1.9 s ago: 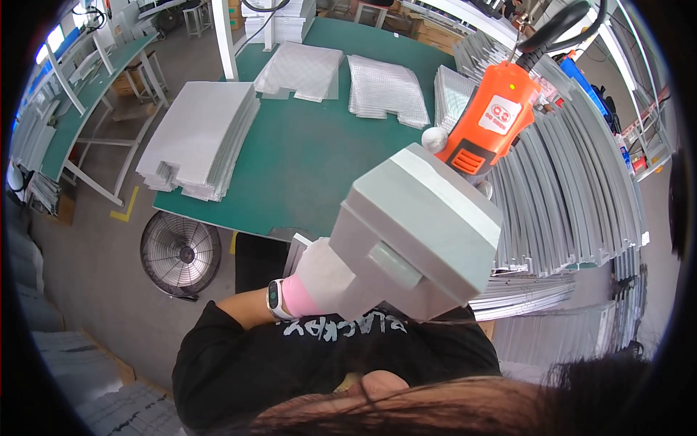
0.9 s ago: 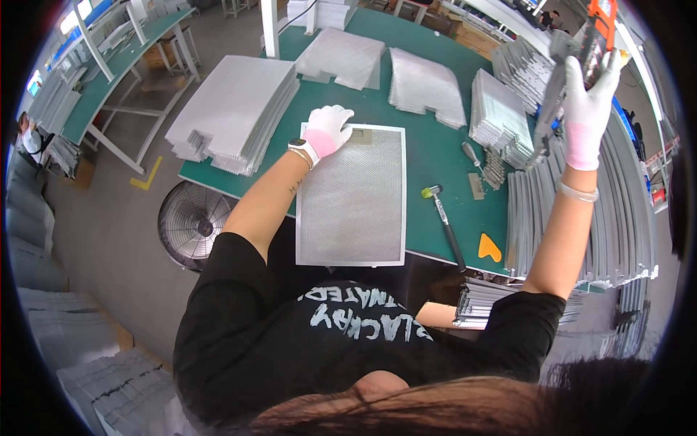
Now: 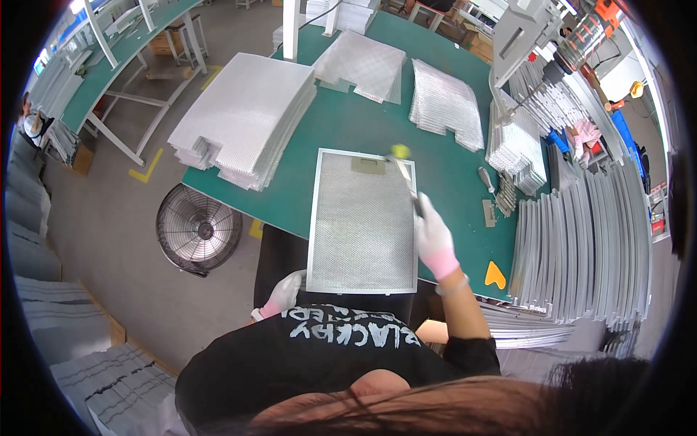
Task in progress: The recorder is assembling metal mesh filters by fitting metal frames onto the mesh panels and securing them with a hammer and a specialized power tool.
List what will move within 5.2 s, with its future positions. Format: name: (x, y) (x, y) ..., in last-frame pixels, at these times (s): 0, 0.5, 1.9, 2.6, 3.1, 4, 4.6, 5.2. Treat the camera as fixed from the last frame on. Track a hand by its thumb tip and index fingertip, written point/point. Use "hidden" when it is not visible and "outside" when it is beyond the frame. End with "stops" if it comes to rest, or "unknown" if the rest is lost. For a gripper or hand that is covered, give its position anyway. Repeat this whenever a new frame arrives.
framed mesh filter: (363, 221) (361, 223) (669, 239) hidden hidden hidden hidden hidden
hammer with yellow-green head: (414, 194) (360, 179) (453, 210) stops
notched metal mesh sheet: (242, 110) (242, 110) (246, 105) (360, 119) (370, 192) (372, 186) (373, 187) hidden
notched metal mesh sheet: (362, 65) (362, 65) (362, 65) (362, 65) (362, 65) (396, 29) (382, 176) (372, 186)
left hand: (299, 276)/(311, 272) (290, 274)/(304, 271) (249, 157)/(228, 134) (303, 218)/(297, 179) (349, 201)/(345, 169) (347, 192)/(344, 162) (327, 220)/(306, 181) (328, 221)/(321, 196)
right hand: (421, 220)/(423, 198) (368, 197)/(364, 173) unknown

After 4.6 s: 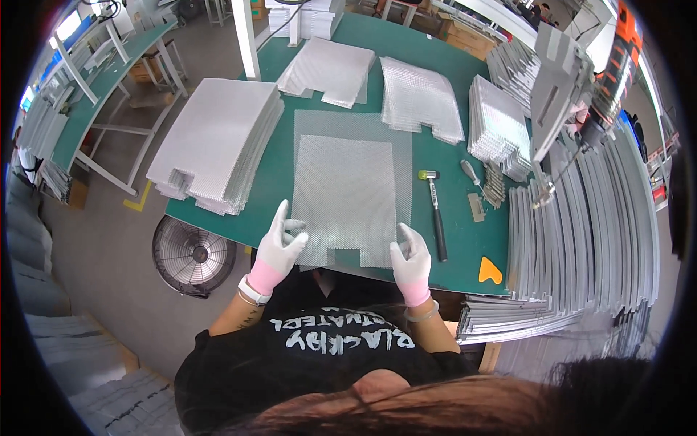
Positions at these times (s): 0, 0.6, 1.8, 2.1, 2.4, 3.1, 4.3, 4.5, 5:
notched metal mesh sheet: (353, 187) (346, 198) stops
notched metal mesh sheet: (421, 96) (421, 96) (421, 96) (422, 96) (429, 90) (422, 93) (417, 94) (418, 82) (431, 92)
left hand: (303, 238)/(279, 201) (307, 237)/(298, 213) (304, 238)/(302, 214) (308, 235)/(303, 206) (284, 260)/(277, 230) (295, 268)/(288, 238) unknown
right hand: (395, 244)/(402, 226) (386, 244)/(393, 226) (398, 175)/(406, 161) (392, 120)/(417, 116) (404, 99)/(434, 89) (426, 90)/(459, 85) (449, 110)/(447, 108) (428, 104)/(425, 100) (440, 93)/(430, 86)

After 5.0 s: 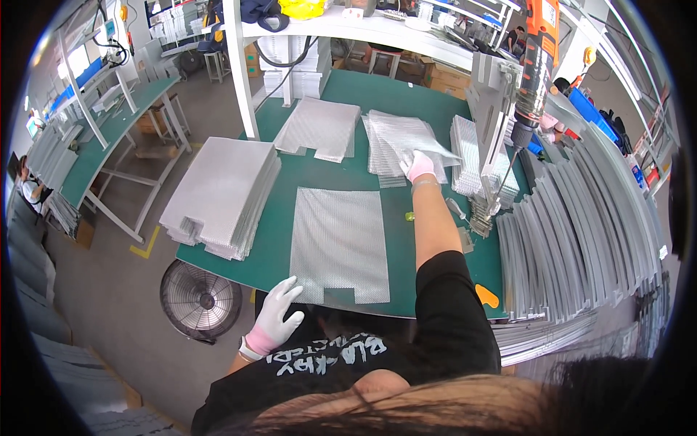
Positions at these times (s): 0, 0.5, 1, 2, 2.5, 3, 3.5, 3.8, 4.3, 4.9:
notched metal mesh sheet: (412, 137) (410, 123) (418, 119) (326, 209) (344, 240) (341, 243) (340, 244) (341, 243) (336, 243) (345, 241)
notched metal mesh sheet: (320, 128) (320, 128) (320, 128) (320, 128) (320, 128) (320, 128) (320, 128) (320, 128) (312, 125) (341, 119)
left hand: (302, 315)/(299, 289) (304, 313)/(302, 288) (309, 309)/(307, 285) (293, 285)/(289, 253) (311, 274)/(291, 239) (309, 275)/(295, 247) (309, 275)/(297, 250) (306, 272)/(297, 242) (313, 277)/(310, 252) (312, 274)/(307, 248)
right hand: (421, 137)/(412, 132) (424, 136)/(415, 127) (431, 129)/(430, 118) (438, 250)/(409, 238) (385, 273)/(400, 243) (378, 273)/(386, 251) (377, 274)/(384, 253) (377, 256)/(379, 243) (352, 151)/(355, 149) (413, 144)/(421, 127)

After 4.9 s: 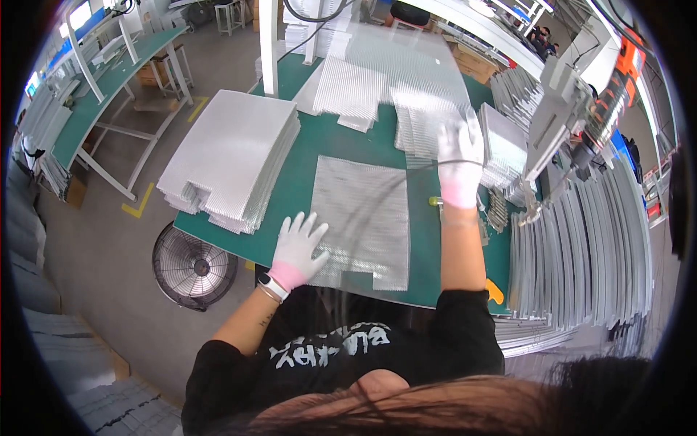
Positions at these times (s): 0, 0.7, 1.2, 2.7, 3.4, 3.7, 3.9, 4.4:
notched metal mesh sheet: (394, 93) (378, 232) (370, 230) (362, 224) (366, 222) (368, 225) (368, 225) hidden
notched metal mesh sheet: (511, 157) (511, 157) (511, 157) (501, 143) (508, 150) (472, 133) (391, 198) (372, 211)
left hand: (324, 253)/(321, 225) (319, 268)/(290, 227) (329, 256)/(318, 227) (319, 261)/(311, 231) (324, 257)/(314, 228) (346, 253)/(331, 215) (369, 270)/(366, 236) (331, 256)/(306, 216)
right hand: (454, 130)/(463, 113) (412, 282)/(435, 249) (394, 271)/(406, 249) (485, 150)/(489, 157) (532, 143)/(545, 153) (497, 196)/(525, 182) (387, 295)/(434, 256) (404, 270)/(431, 237)

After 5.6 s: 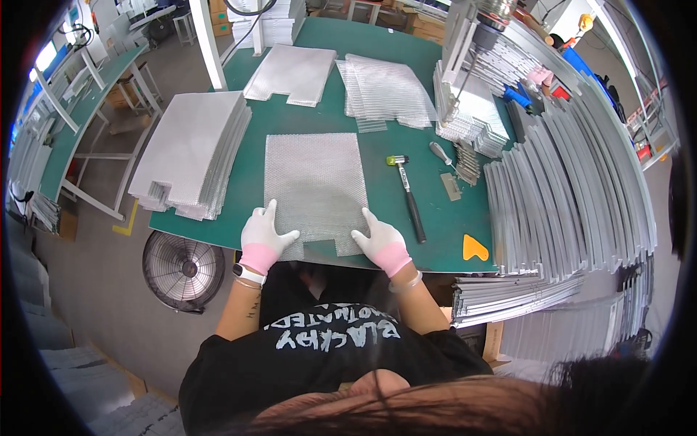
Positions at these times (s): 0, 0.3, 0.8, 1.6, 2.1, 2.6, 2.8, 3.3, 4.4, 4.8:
notched metal mesh sheet: (316, 193) (317, 192) (316, 203) (314, 208) (314, 215) (314, 215) (313, 210) (319, 229) (310, 191) (310, 191)
small gray-green latch plate: (450, 186) (450, 186) (455, 186) (324, 284) (325, 292) (325, 287) (329, 282) (359, 284) (318, 248) (306, 237)
left hand: (295, 234)/(272, 201) (292, 233)/(270, 202) (295, 280)/(289, 259) (304, 277)/(309, 278) (317, 287)/(321, 296) (311, 314)/(324, 306) (330, 252)/(334, 219) (352, 272)/(351, 240) (336, 263)/(343, 241) (339, 313)/(349, 300)
right hand: (355, 232)/(367, 209) (413, 198)/(419, 189) (455, 196)/(458, 192) (332, 279)/(330, 287) (345, 273)/(335, 280) (328, 289)/(321, 293) (341, 274)/(329, 283) (373, 275)/(359, 281) (458, 287)/(458, 283) (454, 279)/(453, 275)

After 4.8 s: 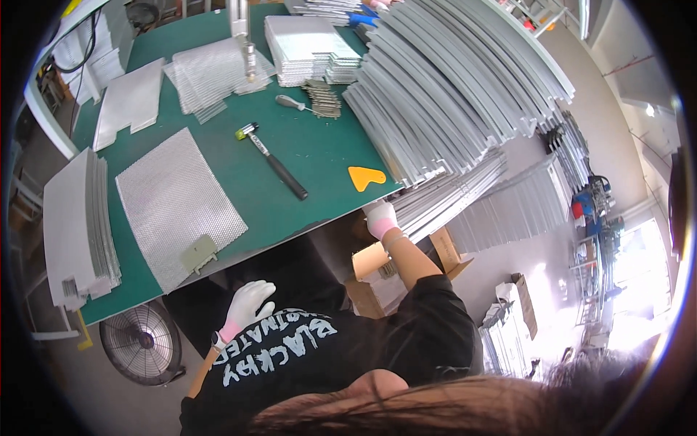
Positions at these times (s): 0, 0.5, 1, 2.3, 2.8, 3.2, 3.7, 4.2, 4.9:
notched metal mesh sheet: (179, 207) (179, 207) (179, 207) (186, 219) (158, 193) (160, 189) (158, 187) (160, 185) (143, 158)
small gray-green latch plate: (199, 253) (199, 253) (199, 253) (196, 277) (175, 237) (177, 232) (179, 228) (184, 223) (191, 261)
bendable metal frame strip: hidden (418, 203) (294, 243) (292, 298) (293, 299) (298, 300) (314, 289) (310, 291) (285, 312)
left hand: (272, 306)/(272, 289) (266, 302)/(267, 289) (246, 257)/(251, 247) (229, 281)/(239, 266) (205, 204)/(210, 191) (206, 200)/(214, 188) (212, 222)/(226, 207) (149, 267)/(133, 248) (126, 317)/(95, 289)
right hand: (370, 215)/(368, 211) (341, 241)/(343, 234) (239, 321)/(238, 312) (236, 230)/(229, 217) (247, 244)/(237, 220) (249, 247)/(241, 223) (212, 197)/(213, 192) (217, 193)/(221, 198) (248, 221)/(241, 215)

